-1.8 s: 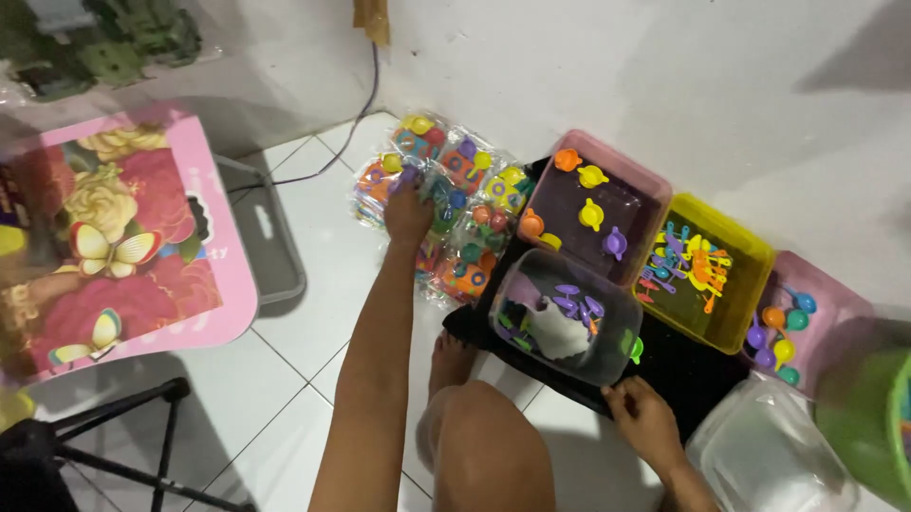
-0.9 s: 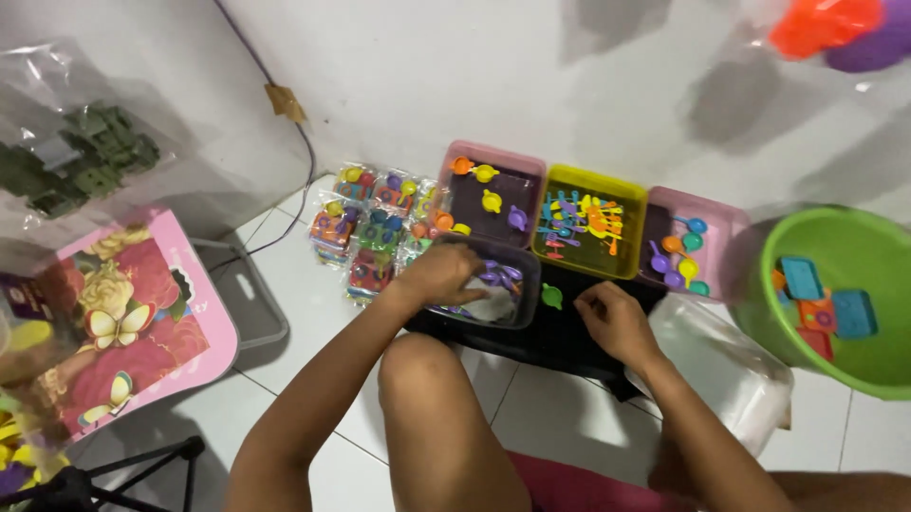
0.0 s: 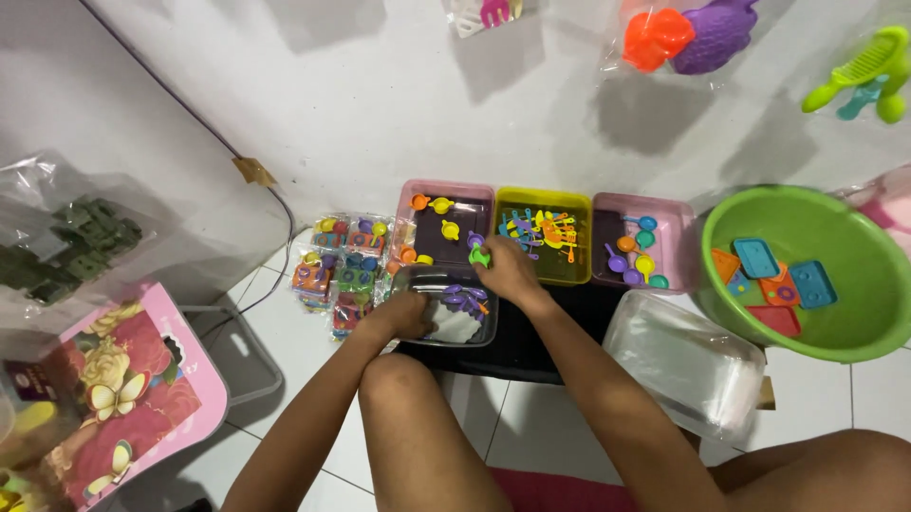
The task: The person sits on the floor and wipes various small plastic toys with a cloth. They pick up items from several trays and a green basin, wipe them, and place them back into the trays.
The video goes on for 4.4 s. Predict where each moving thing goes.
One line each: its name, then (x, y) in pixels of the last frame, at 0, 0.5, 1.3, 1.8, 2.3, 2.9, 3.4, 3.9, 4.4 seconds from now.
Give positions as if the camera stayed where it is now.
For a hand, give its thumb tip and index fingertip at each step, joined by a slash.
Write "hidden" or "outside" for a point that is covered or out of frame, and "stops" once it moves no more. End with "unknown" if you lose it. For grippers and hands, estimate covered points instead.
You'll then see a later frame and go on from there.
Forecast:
purple and gray cloth: (451, 323) (481, 288) (588, 328) (598, 348) (605, 333) (621, 315) (636, 300) (599, 299) (608, 274)
red toy stove: (774, 320) (774, 320) (774, 320) (774, 320) (774, 320) (752, 310) (765, 253) (655, 330) (648, 319)
blue toy stove: (811, 283) (811, 283) (811, 283) (817, 264) (808, 280) (833, 311) stops
left hand: (431, 327)/(425, 310) (474, 305)/(462, 294) (635, 305)/(650, 304) (617, 315)/(638, 313) (613, 310)/(638, 305) (590, 274)/(648, 282) (629, 258)/(667, 266) (605, 272)/(649, 288) (610, 269)/(653, 273)
right hand: (476, 266)/(484, 254) (521, 300)/(528, 262) (660, 379)/(656, 317) (805, 273)/(808, 274) (786, 300)/(797, 292) (774, 314)/(773, 298) (779, 256)/(803, 231) (651, 376)/(663, 324) (633, 357)/(664, 286)

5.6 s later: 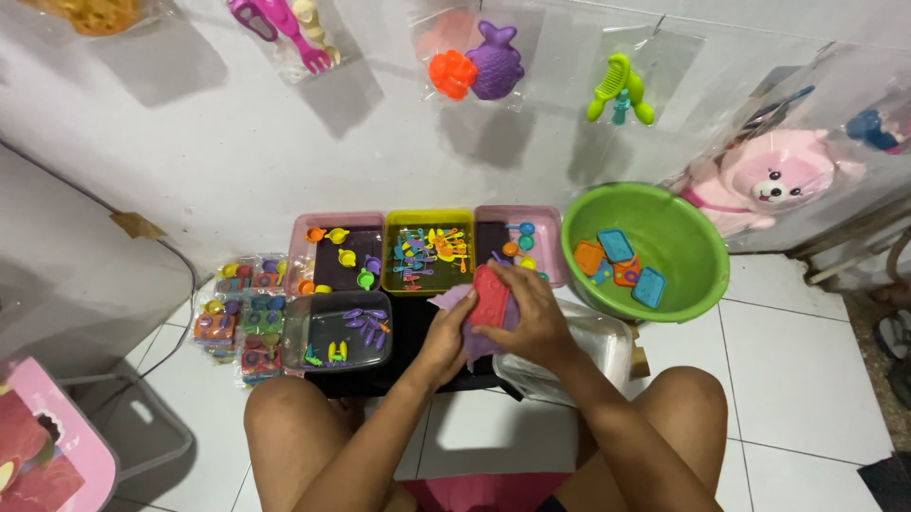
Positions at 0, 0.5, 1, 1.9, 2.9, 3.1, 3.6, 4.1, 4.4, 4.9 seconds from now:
purple and gray cloth: (463, 310) (465, 287) (512, 283) (492, 265) (480, 275) (465, 290) (445, 294) (464, 294) (456, 298) (456, 292)
red toy stove: (490, 299) (483, 313) (492, 300) (486, 303) (467, 312) (464, 312) (456, 313) (450, 313) stops
left hand: (476, 290)/(489, 302) (492, 306)/(481, 298) (505, 319)/(491, 281) (478, 299)/(476, 273) (446, 274)/(474, 303) (437, 267)/(468, 284) (407, 272)/(453, 279) (410, 280)/(458, 290) (421, 275)/(466, 288) (411, 283)/(460, 284)
right hand: (471, 332)/(493, 264) (494, 290)/(490, 298) (499, 285)/(508, 289) (503, 297)/(493, 321) (483, 307)/(485, 321) (464, 331)/(461, 333) (458, 334)/(450, 333) (476, 315)/(459, 311) (467, 326)/(467, 345) (475, 314)/(459, 305)

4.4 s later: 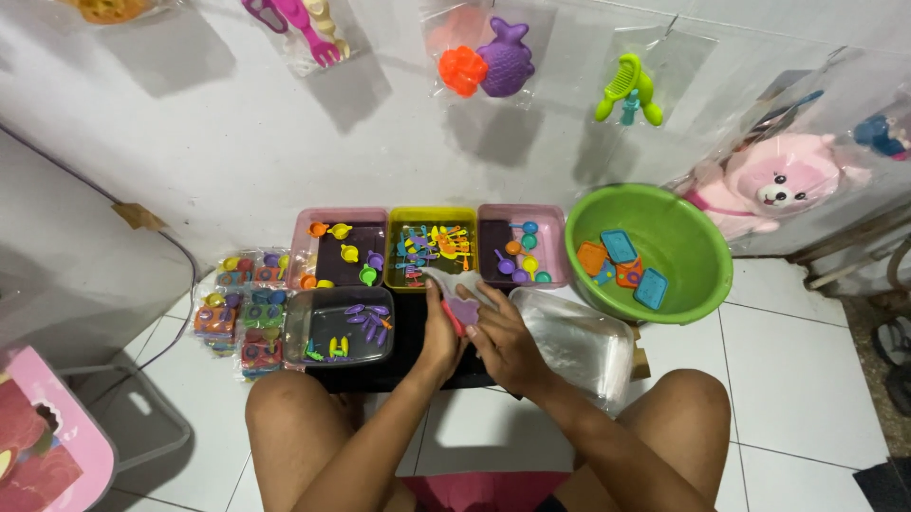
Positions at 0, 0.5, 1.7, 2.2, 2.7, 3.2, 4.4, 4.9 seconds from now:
purple and gray cloth: (461, 296) (461, 290) (478, 295) (469, 296) (457, 300) (455, 303) (498, 285) (498, 278)
red toy stove: (454, 316) (452, 314) (465, 317) (459, 319) hidden hidden (478, 303) (477, 296)
left hand: (425, 272)/(469, 286) (415, 280)/(464, 282) (434, 276)/(471, 292) (436, 273)/(471, 289) (442, 271)/(457, 280) (437, 280)/(449, 281) (502, 324)/(485, 277) (495, 322)/(478, 271)
right hand: (471, 324)/(471, 343) (480, 312)/(464, 303) (481, 309)/(471, 299) (473, 313)/(465, 307) (462, 324)/(458, 322) (459, 331)/(452, 314) (508, 290)/(506, 322) (507, 285)/(510, 317)

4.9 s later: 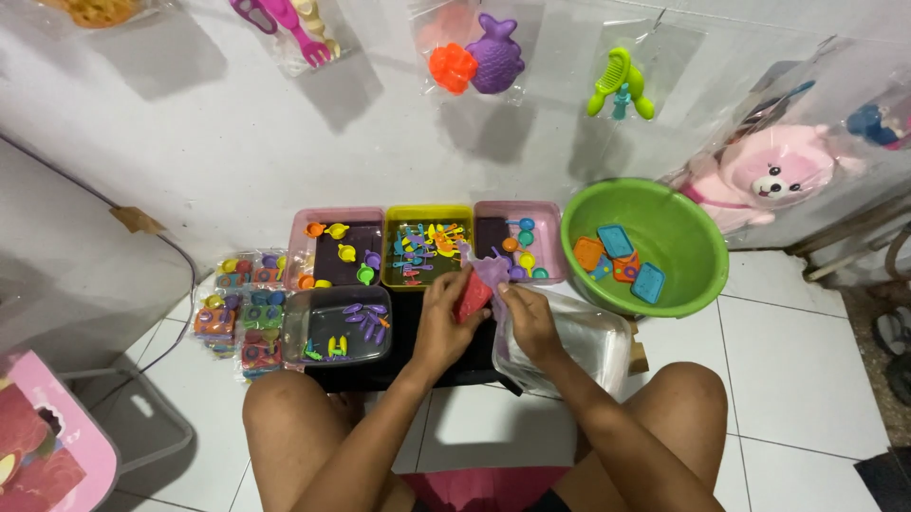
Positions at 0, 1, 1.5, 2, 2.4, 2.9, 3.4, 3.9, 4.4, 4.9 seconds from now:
purple and gray cloth: (492, 276) (502, 282) (463, 284) (469, 302) (499, 288) (453, 304) (454, 298) (451, 300) (446, 301) (443, 302)
red toy stove: (473, 294) (483, 303) (457, 312) (449, 306) (471, 306) (440, 311) (444, 314) (429, 311) (424, 304) hidden
left hand: (490, 321)/(473, 269) (470, 291)/(478, 271) (434, 275)/(465, 292) (416, 274)/(454, 275) (461, 286)/(472, 280) (428, 278)/(443, 291) (431, 281)/(449, 286) (421, 286)/(436, 286) (409, 289)/(425, 288) (419, 292)/(442, 291)
right hand: (501, 283)/(505, 315) (514, 283)/(501, 302) (475, 306)/(474, 324) (475, 311)/(467, 329) (521, 278)/(519, 311) (468, 325)/(463, 327) (471, 325)/(464, 328) (454, 330)/(459, 333) (449, 335)/(454, 340) (445, 337)/(444, 320)

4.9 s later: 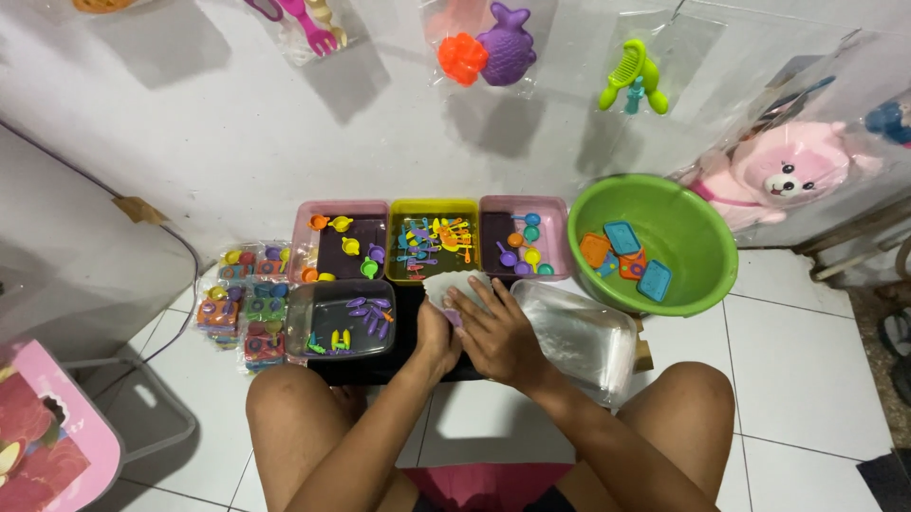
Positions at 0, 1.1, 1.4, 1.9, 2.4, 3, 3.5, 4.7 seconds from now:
purple and gray cloth: (453, 293) (464, 284) (483, 278) (498, 297) (504, 267) (507, 302) (512, 310) (512, 282)
red toy stove: hidden (463, 321) (475, 307) (478, 294) (492, 293) (489, 291) (499, 298) (502, 288)
left hand: (427, 282)/(450, 281) (435, 267)/(470, 287) (461, 270)/(481, 284) (501, 306)/(474, 260) (506, 315)/(490, 269) (506, 319)/(478, 258) (500, 327)/(490, 259) (503, 312)/(488, 258)
right hand: (453, 328)/(452, 311) (470, 316)/(464, 300) (490, 295)/(482, 277) (510, 288)/(496, 304) (523, 277)/(513, 302) (512, 282)/(501, 299) (515, 276)/(506, 292) (526, 267)/(522, 274)

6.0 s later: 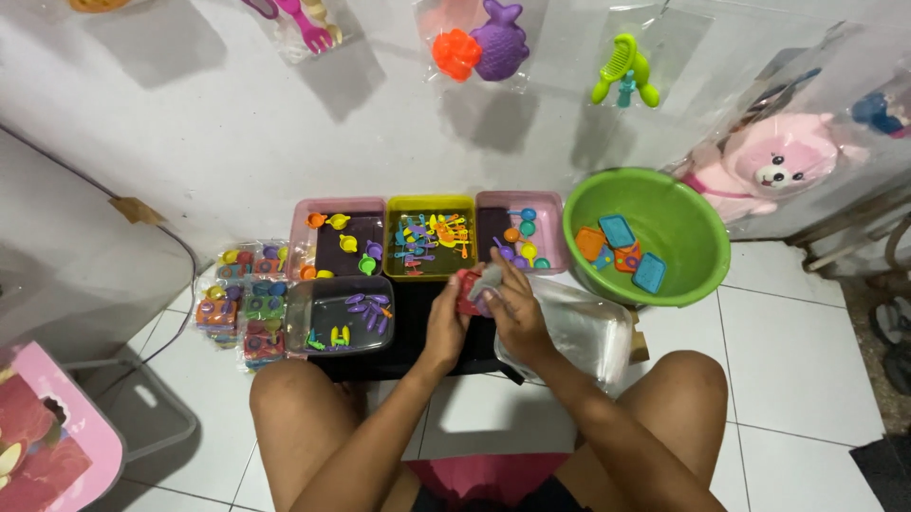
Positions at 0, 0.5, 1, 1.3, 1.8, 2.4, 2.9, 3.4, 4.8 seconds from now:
purple and gray cloth: (487, 284) (504, 362) (480, 389) (486, 403) (489, 412) (483, 395) (490, 394) (477, 393) (471, 403)
red toy stove: (470, 293) (480, 329) (456, 364) (462, 365) (462, 372) (476, 364) (470, 374) stops
left hand: (445, 275)/(465, 263) (452, 324)/(478, 318) (448, 370)/(467, 361) (455, 374)/(476, 377) (444, 366)/(466, 390) (459, 371)/(478, 376) (456, 369)/(476, 380) (455, 369)/(470, 396) (454, 375)/(471, 375)
right hand: (489, 290)/(477, 288) (522, 334)/(504, 347) (481, 395)/(470, 379) (480, 392)/(474, 385) (496, 386)/(489, 383) (494, 401)/(468, 378) (494, 400)/(474, 382) (484, 407)/(470, 393) (480, 418)/(461, 413)

